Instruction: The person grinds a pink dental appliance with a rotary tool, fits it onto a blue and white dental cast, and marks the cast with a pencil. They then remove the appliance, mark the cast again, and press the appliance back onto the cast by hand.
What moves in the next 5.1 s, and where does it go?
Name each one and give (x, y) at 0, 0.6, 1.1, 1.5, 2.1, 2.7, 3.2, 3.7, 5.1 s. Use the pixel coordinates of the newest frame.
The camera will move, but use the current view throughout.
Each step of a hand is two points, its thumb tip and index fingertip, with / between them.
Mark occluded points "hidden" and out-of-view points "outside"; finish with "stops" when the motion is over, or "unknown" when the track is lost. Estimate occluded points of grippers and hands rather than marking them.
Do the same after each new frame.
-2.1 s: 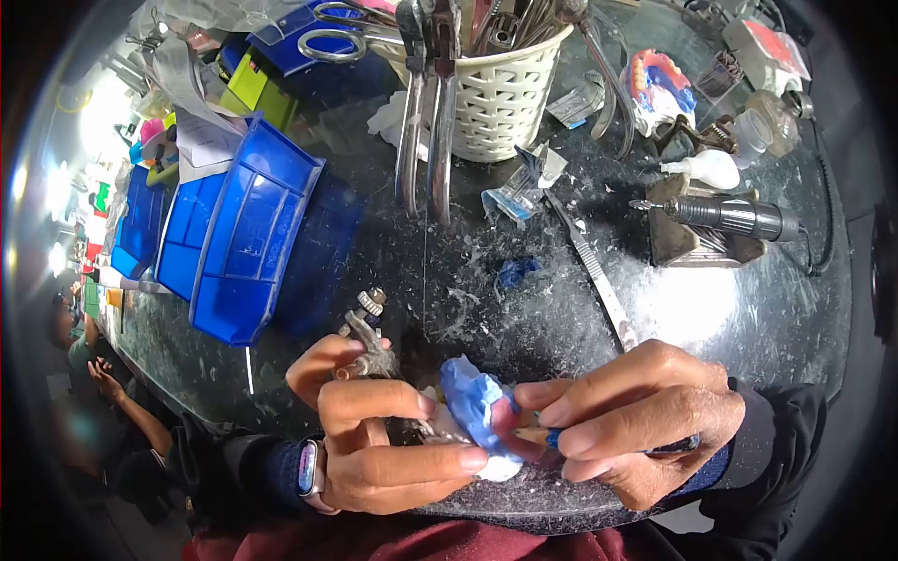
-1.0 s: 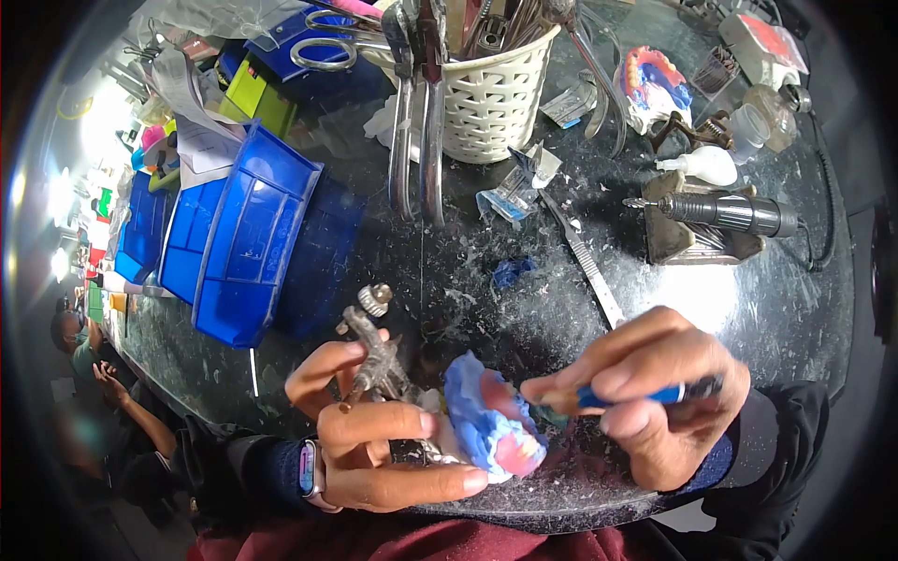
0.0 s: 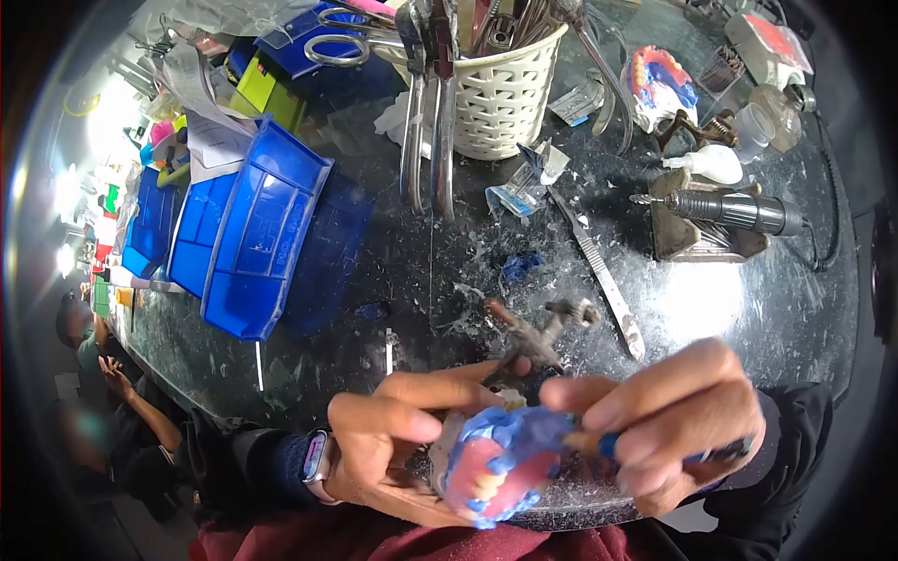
blue and white dental cast on metal articulator: (498, 457) (483, 464) (473, 455) (454, 428) (449, 400) (440, 418) (436, 421) (439, 439) (441, 412)
pink dental appliance: (478, 473) (462, 477) (433, 471) (404, 431) (429, 358) (443, 372) (439, 375) (453, 395) (455, 380)
short blue pencil: (638, 447) (641, 445) (625, 450) (627, 337) (607, 336) (597, 344) (592, 353) (592, 353) (599, 390)
left hand: (513, 502)/(439, 425) (482, 526)/(453, 414) (477, 530)/(441, 368) (429, 495)/(448, 339) (297, 377)/(470, 341) (311, 314)/(492, 390) (330, 310)/(500, 407) (361, 371)/(502, 418) (355, 389)/(471, 343)
right hand: (625, 491)/(632, 456) (625, 478)/(644, 445) (614, 482)/(630, 441) (625, 359)/(613, 321) (605, 342)/(590, 324) (597, 351)/(581, 329) (584, 362)/(573, 334) (584, 365)/(573, 336) (573, 423)/(567, 364)

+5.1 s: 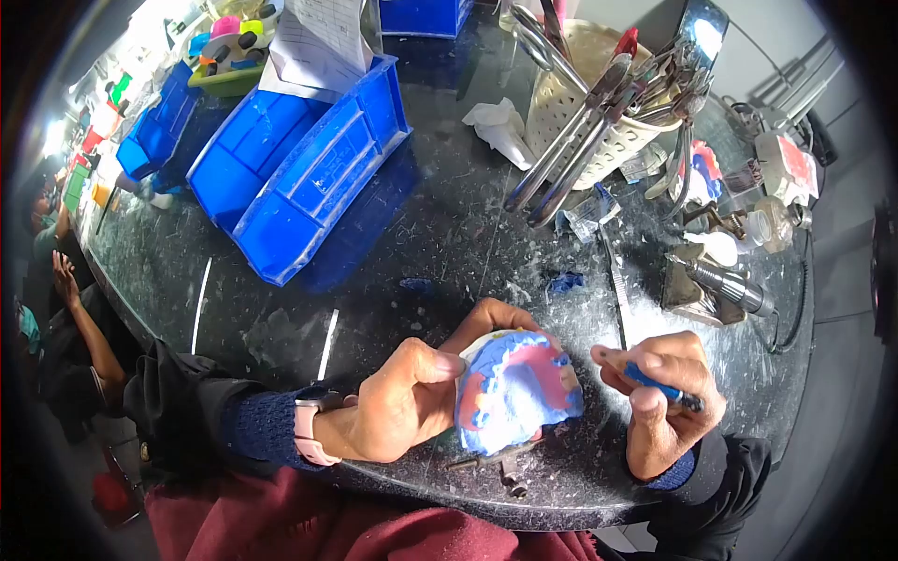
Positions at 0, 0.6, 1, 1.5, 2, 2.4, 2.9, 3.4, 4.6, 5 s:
pink dental appliance: (535, 363) (538, 351) (535, 348) (537, 349) (535, 349) (537, 351) (536, 350) (537, 352) (549, 384) (548, 384)
short blue pencil: (652, 381) (521, 442) (519, 438) (518, 442) (515, 443) (516, 446) (515, 445) (538, 453) (653, 379) (637, 372)
left hand: (456, 357)/(532, 336) (493, 372)/(529, 331) (487, 365)/(528, 324) (488, 365)/(527, 324) (488, 365)/(529, 327) (490, 371)/(527, 330) (496, 374)/(523, 331) (490, 370)/(533, 330) (494, 408)/(535, 343) (489, 407)/(530, 343)
right hand: (625, 408)/(635, 359) (531, 472)/(528, 448) (523, 474)/(524, 447) (530, 474)/(525, 449) (527, 477)/(520, 449) (534, 478)/(524, 450) (527, 479)/(520, 451) (533, 480)/(538, 453) (650, 407)/(652, 349) (633, 396)/(633, 344)

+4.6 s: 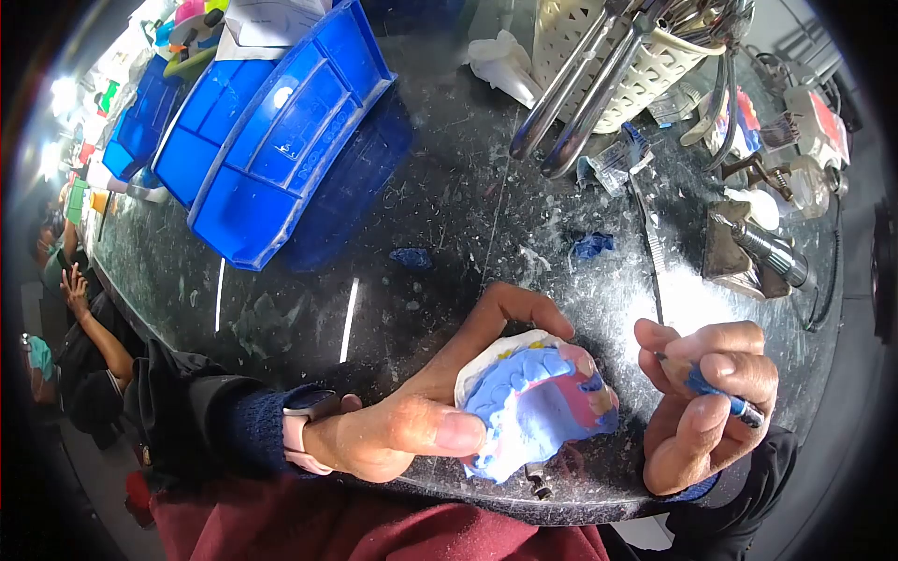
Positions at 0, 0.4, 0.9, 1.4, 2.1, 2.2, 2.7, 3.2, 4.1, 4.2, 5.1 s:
blue and white dental cast on metal articulator: (533, 405) (533, 403) (527, 431) (522, 436) (526, 438) (527, 439) (531, 441) (530, 439) (524, 441) (523, 444) (512, 451)
pink dental appliance: (572, 391) (571, 388) (571, 405) (566, 405) (569, 421) (569, 423) (571, 435) (572, 434) (567, 429) (566, 428) (544, 421)
short blue pencil: (709, 390) (687, 378) (556, 489) (534, 473) (532, 468) (533, 467) (700, 426) (674, 369) (660, 371) (659, 371) (653, 371)
left hand: (490, 444)/(555, 327) (485, 438)/(549, 326) (520, 432)/(562, 380) (521, 431)/(561, 388) unknown
right hand: (700, 428)/(709, 348) (681, 412)/(684, 338) (571, 512)/(569, 505) (550, 501)/(541, 491) (547, 506)/(538, 483) (543, 503)/(539, 483) (661, 459)/(686, 408) (654, 391)/(660, 341) (644, 397)/(633, 340) (645, 396)/(632, 340) (642, 390)/(626, 344)

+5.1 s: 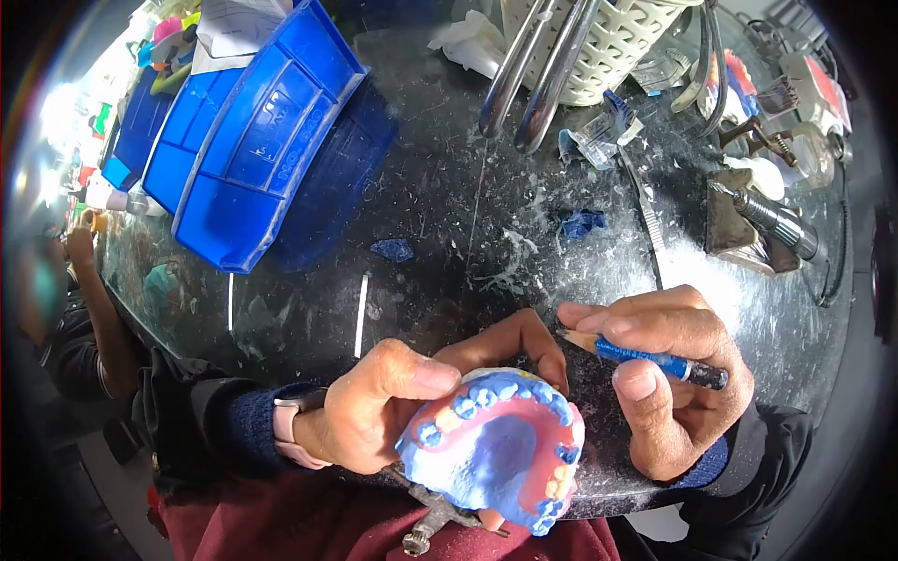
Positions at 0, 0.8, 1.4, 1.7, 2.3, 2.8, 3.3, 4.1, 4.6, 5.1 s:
blue and white dental cast on metal articulator: (494, 447) (506, 425) (497, 420) (498, 420) (519, 420) (513, 414) (513, 414) (520, 407) stops
pink dental appliance: (528, 415) (547, 398) (534, 388) (536, 386) (561, 408) (555, 393) (554, 391) (551, 376) (545, 376) (540, 376)
short blue pencil: (645, 359) (570, 448) (541, 420) (546, 414) (685, 390) (581, 417) (579, 415) (626, 402) (622, 395) (615, 398)
left hand: (443, 373)/(555, 389) (453, 383)/(548, 357) (459, 370)/(548, 358) (455, 374)/(536, 361) (470, 399)/(543, 346) (486, 404)/(533, 339) (467, 403)/(528, 348) (462, 394)/(518, 333) (465, 396)/(525, 330) (466, 390)/(526, 328)
right hand: (632, 381)/(614, 329) (570, 476)/(584, 467) (565, 460)/(547, 439) (560, 451)/(554, 432) (673, 415)/(682, 371) (570, 444)/(589, 427) (577, 445)/(590, 424) (609, 444)/(613, 396) (594, 430)/(606, 388) (587, 439)/(598, 396)

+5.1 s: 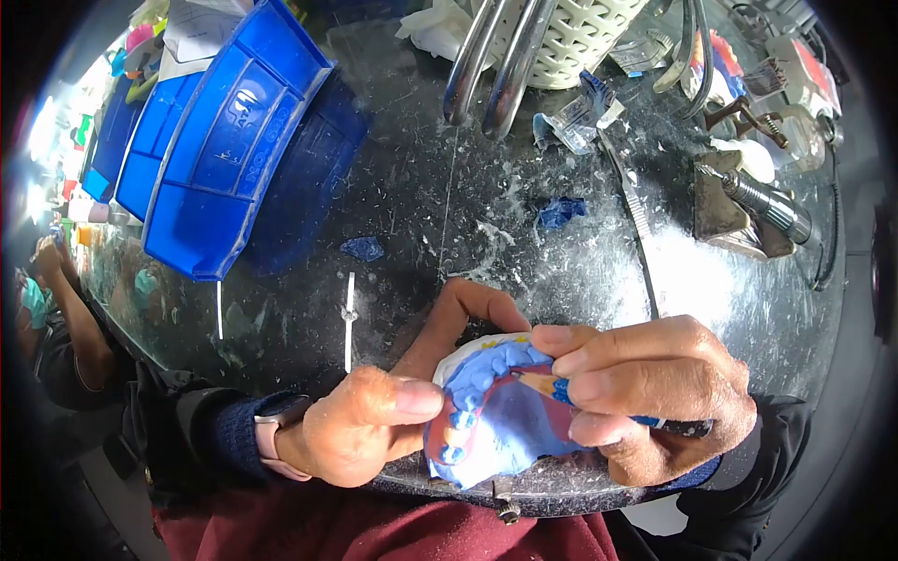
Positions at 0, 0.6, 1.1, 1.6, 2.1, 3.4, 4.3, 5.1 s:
blue and white dental cast on metal articulator: (498, 411) (504, 415) (483, 443) (479, 498) (476, 490) (443, 468) (456, 465) (453, 471)
pink dental appliance: (519, 379) (542, 396) (555, 423) (541, 496) (538, 483) (425, 522) (430, 525) (503, 479)
short blue pencil: (600, 403) (631, 406) (716, 322) (701, 332) (697, 330) (527, 536) (592, 548) (698, 443)
left hand: (434, 401)/(505, 326) (438, 411)/(505, 329) (487, 538)/(487, 349) (521, 530)/(436, 461) (503, 532)/(465, 473) (487, 547)/(467, 368) (482, 514)/(452, 362) (463, 501)/outside
right hand: (571, 446)/(581, 401) (612, 449)/(618, 407) (728, 365)/(708, 295) (691, 373)/(685, 309) (675, 361)/(675, 307) (533, 554)/outside (561, 555)/(609, 558) (707, 491)/(718, 411)

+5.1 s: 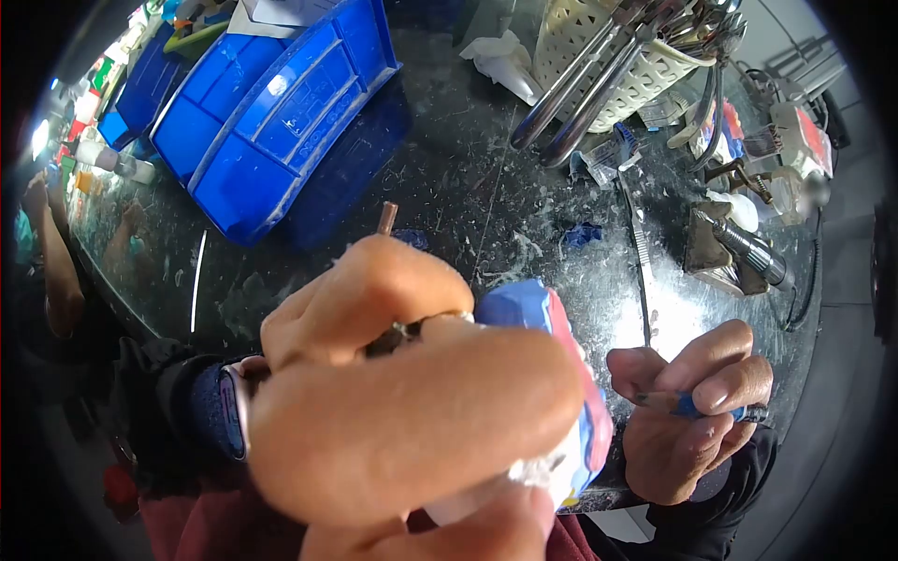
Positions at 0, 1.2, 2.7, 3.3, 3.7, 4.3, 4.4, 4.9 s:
blue and white dental cast on metal articulator: (550, 400) (488, 334) (538, 470) (548, 435) (542, 427) (539, 414) stops
pink dental appliance: (589, 400) (521, 357) (545, 463) (550, 446) (524, 403) (520, 378) stops
short blue pencil: (695, 405) (583, 253) stops
left hand: (527, 448)/(534, 517) (519, 431)/(497, 229) (545, 494)/(515, 479) (550, 460)/(512, 429) (557, 475)/(534, 377) (541, 481)/(545, 337) (540, 474)/(553, 335) (551, 477)/(515, 341)
right hand: (709, 431)/(709, 378) (605, 350)/(638, 307) (564, 458)/(611, 411) (576, 466)/(616, 436) (564, 441)/(614, 362) (567, 429)/(609, 340) stops

